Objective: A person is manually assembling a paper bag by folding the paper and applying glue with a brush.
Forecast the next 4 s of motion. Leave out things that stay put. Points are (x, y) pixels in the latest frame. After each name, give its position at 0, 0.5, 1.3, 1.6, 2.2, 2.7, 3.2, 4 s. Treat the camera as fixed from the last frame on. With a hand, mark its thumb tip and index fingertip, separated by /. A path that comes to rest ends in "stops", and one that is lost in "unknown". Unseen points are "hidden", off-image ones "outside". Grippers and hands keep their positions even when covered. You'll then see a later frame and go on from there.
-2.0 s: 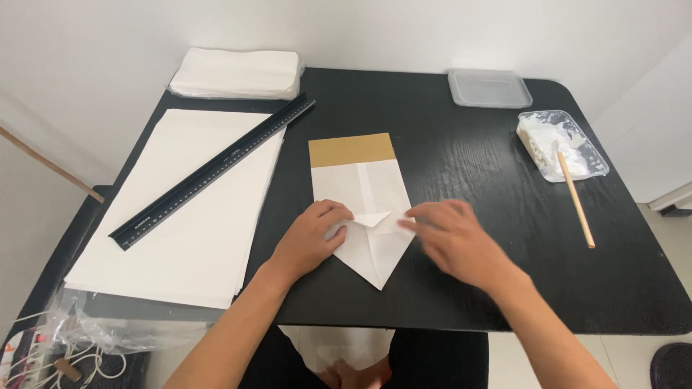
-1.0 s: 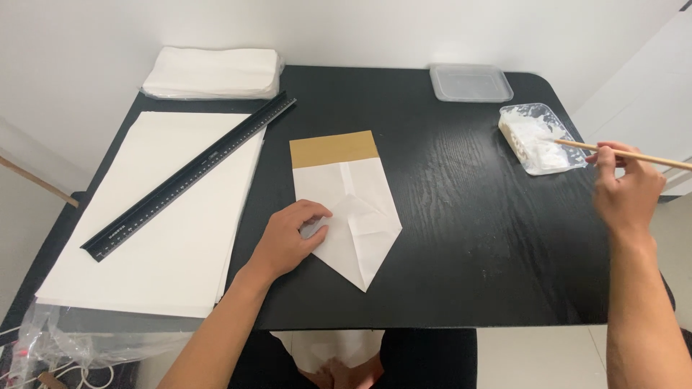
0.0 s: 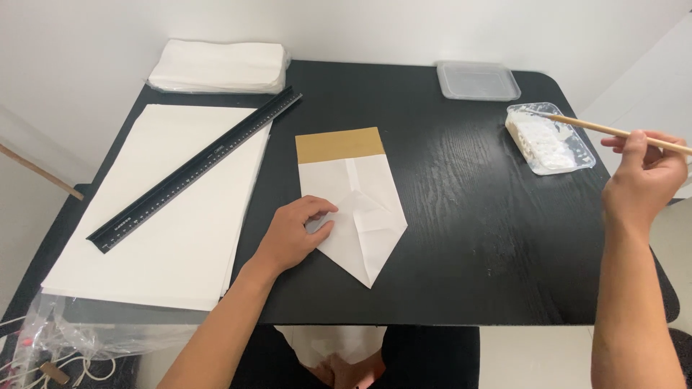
long wooden glue brush: (622, 133) (537, 184) (434, 269) (429, 269) stops
right hand: (640, 131)/(641, 135) (548, 180)/(543, 188) (434, 273)/(435, 270) (425, 274)/(425, 269) (422, 274)/(423, 270) (420, 276)/(421, 271) (419, 277)/(419, 271) (422, 275)/(425, 270)

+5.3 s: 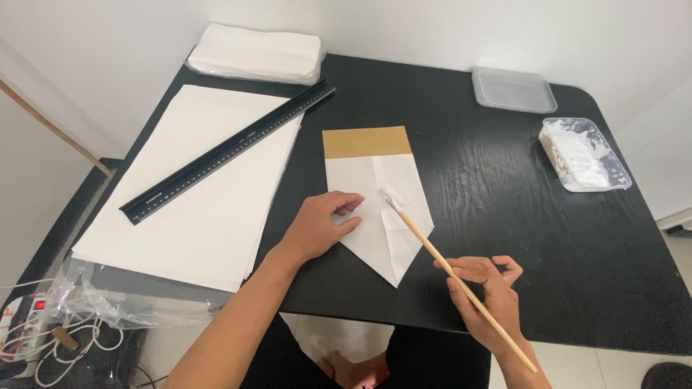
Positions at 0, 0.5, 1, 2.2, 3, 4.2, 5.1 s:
long wooden glue brush: (456, 278) (457, 277) (453, 282) (456, 280) (443, 287) (498, 152) (488, 167)
left hand: (357, 219)/(362, 202) (358, 219)/(363, 202) (358, 219)/(363, 201) (357, 219)/(363, 200) (358, 219)/(363, 201) (342, 214)/(354, 191) (343, 213)/(356, 185)
right hand: (449, 279)/(450, 276) (450, 279)/(451, 273) (447, 281)/(448, 278) (450, 279)/(444, 273) (436, 290)/(432, 285) (501, 156)/(499, 149) (480, 166)/(473, 164)

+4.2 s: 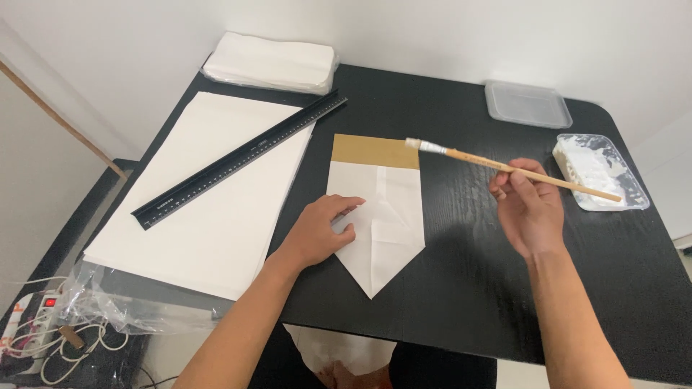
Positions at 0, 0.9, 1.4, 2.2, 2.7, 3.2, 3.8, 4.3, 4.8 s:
long wooden glue brush: (511, 170) (500, 184) (493, 184) (498, 186) (504, 188) (514, 170) (503, 177) (506, 177) (512, 180)
right hand: (514, 174)/(512, 167) (492, 183)/(484, 180) (487, 183)/(480, 181) (483, 186)/(476, 185) (485, 187)/(479, 188) (494, 172)/(490, 168) (478, 178)/(473, 178) (479, 178)/(472, 178) (486, 180)/(480, 180)

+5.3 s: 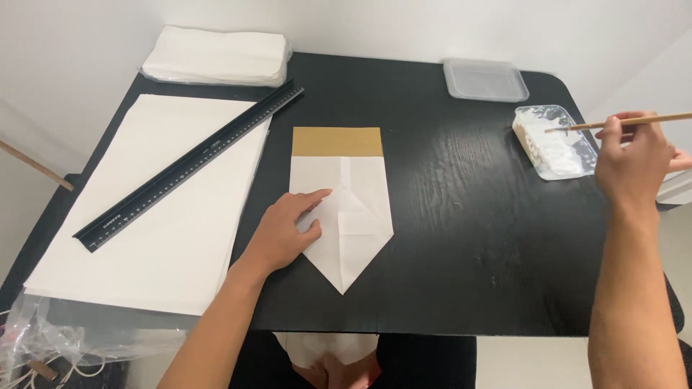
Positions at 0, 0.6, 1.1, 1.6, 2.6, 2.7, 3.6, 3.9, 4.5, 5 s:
long wooden glue brush: (635, 121) (593, 120) (477, 160) (466, 164) (466, 169) (463, 171) (476, 168) (469, 172) (635, 139) (624, 140)
right hand: (616, 118)/(611, 122) (603, 115)/(598, 125) (460, 166)/(454, 160) (435, 174)/(431, 168) (432, 178)/(428, 173) (429, 179)/(425, 173) (436, 181)/(432, 178) (430, 183)/(426, 180) (613, 136)/(610, 137) (591, 144)/(582, 142)

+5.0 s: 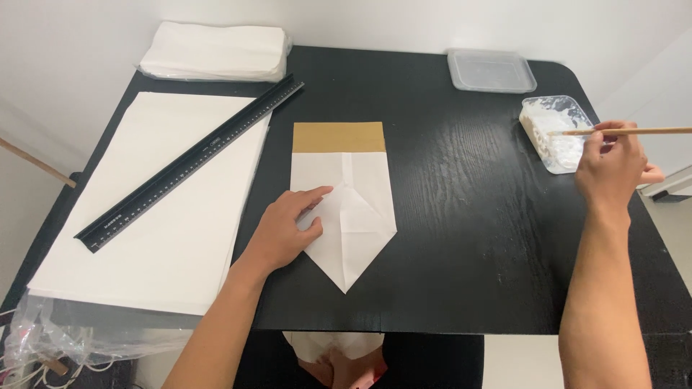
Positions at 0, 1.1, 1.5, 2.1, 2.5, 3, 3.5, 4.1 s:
long wooden glue brush: (638, 132) (479, 145) (462, 151) (462, 150) (464, 149) (470, 153) (462, 157) (474, 161)
right hand: (603, 136)/(593, 134) (456, 150)/(448, 151) (436, 156)/(430, 158) (435, 158)/(429, 161) (436, 158)/(430, 161) (442, 159)/(436, 161) (435, 162)/(428, 162) (448, 160)/(443, 157)

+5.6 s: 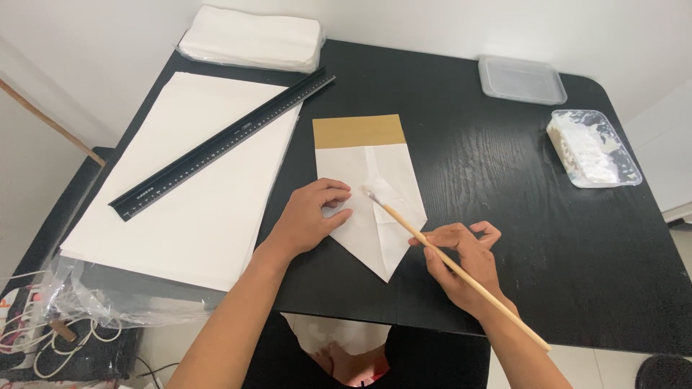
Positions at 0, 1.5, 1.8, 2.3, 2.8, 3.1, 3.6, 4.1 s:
long wooden glue brush: (453, 266) (447, 272) (453, 268) (448, 273) (451, 271) (449, 270) (528, 157) (490, 143)
right hand: (423, 247)/(422, 237) (415, 255)/(414, 246) (421, 246)/(421, 238) (416, 255)/(416, 245) (418, 248)/(418, 238) (418, 247)/(416, 238) (508, 153)/(503, 146) (472, 148)/(465, 144)

